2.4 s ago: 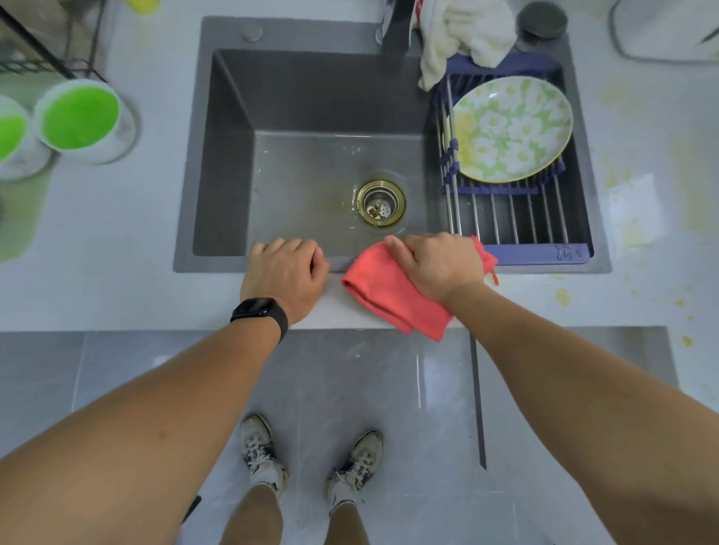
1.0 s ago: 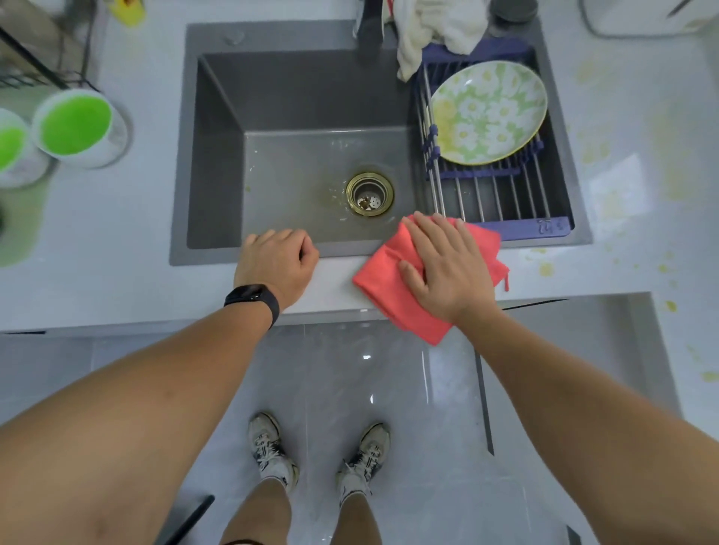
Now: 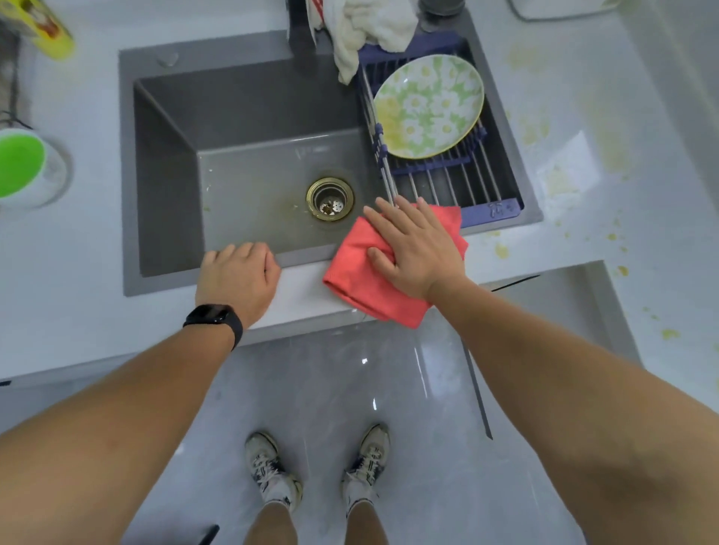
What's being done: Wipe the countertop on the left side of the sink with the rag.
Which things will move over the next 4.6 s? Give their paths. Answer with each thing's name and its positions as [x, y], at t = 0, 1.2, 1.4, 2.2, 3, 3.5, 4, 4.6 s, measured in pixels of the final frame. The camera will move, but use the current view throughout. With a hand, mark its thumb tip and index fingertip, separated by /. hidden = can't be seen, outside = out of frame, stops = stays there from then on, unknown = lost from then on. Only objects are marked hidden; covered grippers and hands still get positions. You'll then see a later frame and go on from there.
red cleaning rag: [393, 265] [436, 262] [439, 259] [442, 250] [460, 240] [470, 257] [482, 240] [483, 240]
left hand: [265, 255]/[260, 271] [392, 221]/[374, 244] [391, 219]/[373, 246] [397, 223]/[371, 245] [385, 223]/[368, 248] stops
right hand: [372, 248]/[370, 208] [422, 256]/[421, 215] [423, 258]/[423, 215] [419, 219]/[416, 196] [441, 204]/[437, 198] [459, 234]/[463, 199] [464, 204]/[458, 189] [470, 208]/[472, 179]

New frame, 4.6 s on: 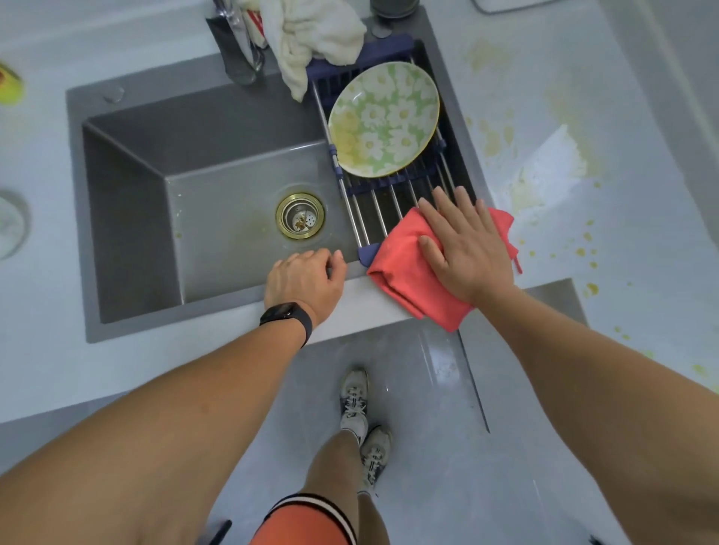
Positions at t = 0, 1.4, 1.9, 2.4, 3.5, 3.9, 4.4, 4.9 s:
red cleaning rag: [440, 265] [496, 219] [483, 197] [485, 205] [489, 158] [482, 122] [488, 153] [475, 89]
left hand: [335, 254]/[325, 277] [417, 221]/[410, 236] [417, 220]/[410, 236] [417, 221]/[408, 238] [418, 218]/[413, 234] stops
right hand: [424, 234]/[428, 200] [485, 187]/[486, 154] [479, 161]/[482, 134] [480, 178]/[489, 139] [477, 146]/[508, 111] [465, 114]/[489, 74] [474, 145]/[497, 104] [453, 80]/[464, 45]

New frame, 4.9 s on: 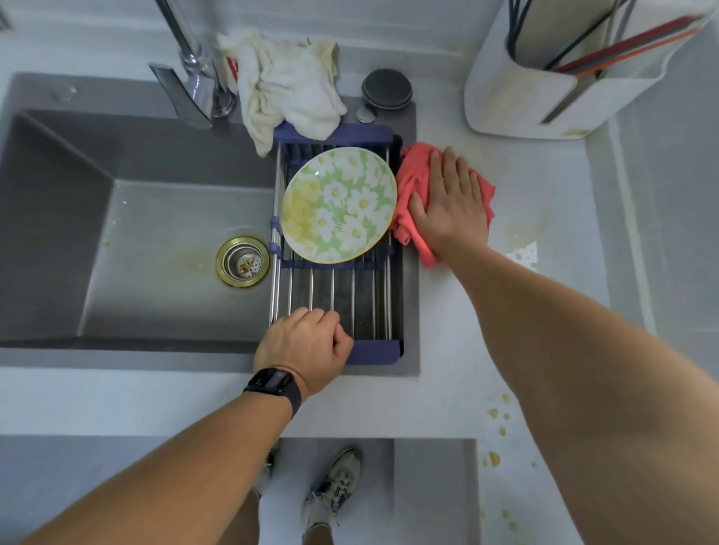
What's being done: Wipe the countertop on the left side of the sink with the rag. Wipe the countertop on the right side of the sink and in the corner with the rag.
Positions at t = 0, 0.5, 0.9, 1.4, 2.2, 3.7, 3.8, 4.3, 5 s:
red cleaning rag: [440, 202] [435, 256] [441, 233] [444, 201] [446, 175] [435, 150] [434, 150] [453, 241] [489, 275]
left hand: [334, 326]/[326, 340] [334, 327]/[325, 339] [341, 320]/[335, 323] [294, 214]/[285, 216] [376, 128]/[355, 84] [385, 138]/[359, 90] [385, 135]/[360, 89] [367, 138]/[352, 92] [458, 244]/[445, 217]
right hand: [418, 189]/[441, 156] [415, 248]/[448, 213] [427, 219]/[451, 187] [432, 185]/[452, 155] [434, 157]/[456, 128] [422, 133]/[434, 103] [421, 135]/[433, 104] [445, 230]/[465, 198] [474, 261]/[501, 228]

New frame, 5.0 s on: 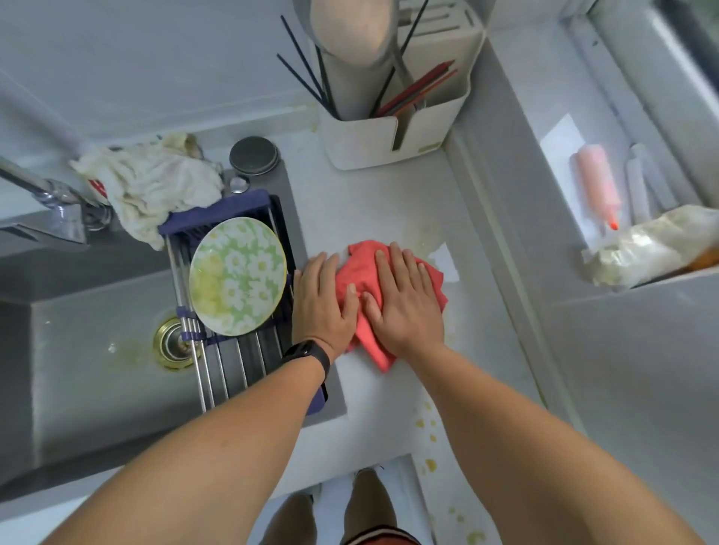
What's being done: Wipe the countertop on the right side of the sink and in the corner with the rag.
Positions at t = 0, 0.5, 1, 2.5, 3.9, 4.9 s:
red cleaning rag: [386, 299] [378, 228] [421, 313] [417, 198] [416, 222] [446, 319]
left hand: [348, 284]/[334, 260] [343, 283]/[333, 260] [339, 295]/[342, 284] [341, 291]/[341, 280] [344, 291]/[340, 280] [349, 289]/[342, 283]
right hand: [369, 292]/[387, 253] [371, 222]/[389, 190] [422, 307]/[447, 272] [403, 192]/[429, 159] [398, 220]/[420, 185] [429, 319]/[448, 280]

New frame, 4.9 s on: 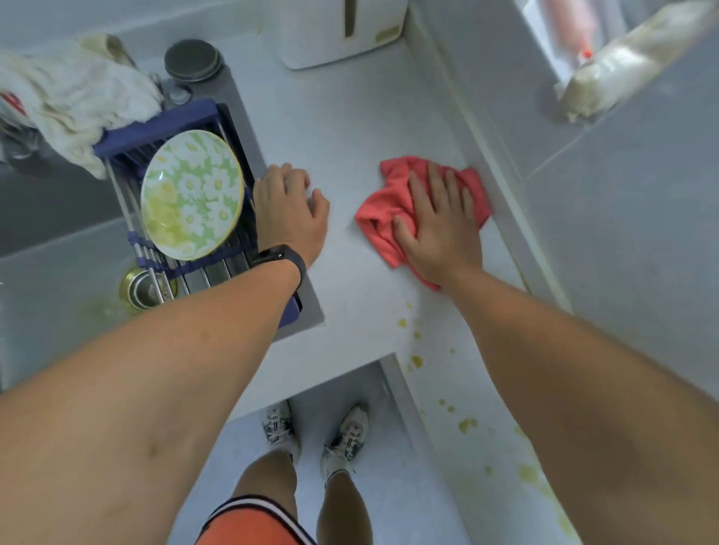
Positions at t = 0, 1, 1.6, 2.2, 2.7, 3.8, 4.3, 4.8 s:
red cleaning rag: [420, 218] [403, 144] [382, 98] [391, 136] [407, 250] [382, 152] [457, 272] [469, 308]
left hand: [314, 194]/[306, 191] [313, 197]/[302, 188] [313, 197]/[303, 190] [315, 197]/[303, 190] [315, 196]/[304, 189] [316, 193]/[303, 188] [318, 229]/[302, 215] [316, 274]/[292, 256]
right hand: [402, 218]/[419, 176] [386, 145]/[396, 100] [363, 98]/[375, 50] [375, 135]/[396, 101] [390, 252]/[407, 207] [365, 151]/[382, 113] [444, 268]/[470, 230] [443, 306]/[469, 272]

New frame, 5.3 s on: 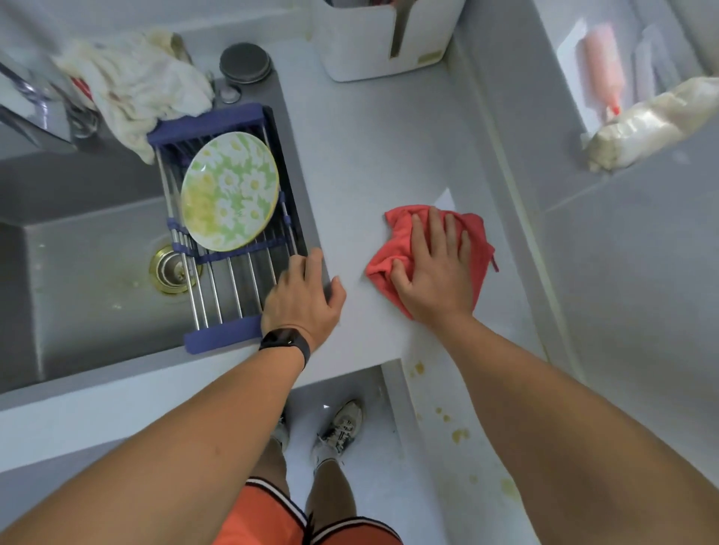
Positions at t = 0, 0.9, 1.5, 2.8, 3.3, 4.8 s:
red cleaning rag: [429, 261] [418, 318] [426, 259] [445, 313] [437, 216] [492, 324]
left hand: [334, 280]/[314, 258] [338, 278]/[317, 268] [336, 279]/[316, 266] [337, 281]/[319, 267] [333, 280]/[319, 261] [429, 331]/[431, 311]
right hand: [402, 262]/[422, 220] [391, 319]/[408, 274] [399, 259]/[417, 216] [421, 305]/[446, 266] [412, 213]/[430, 175] [480, 333]/[485, 287]

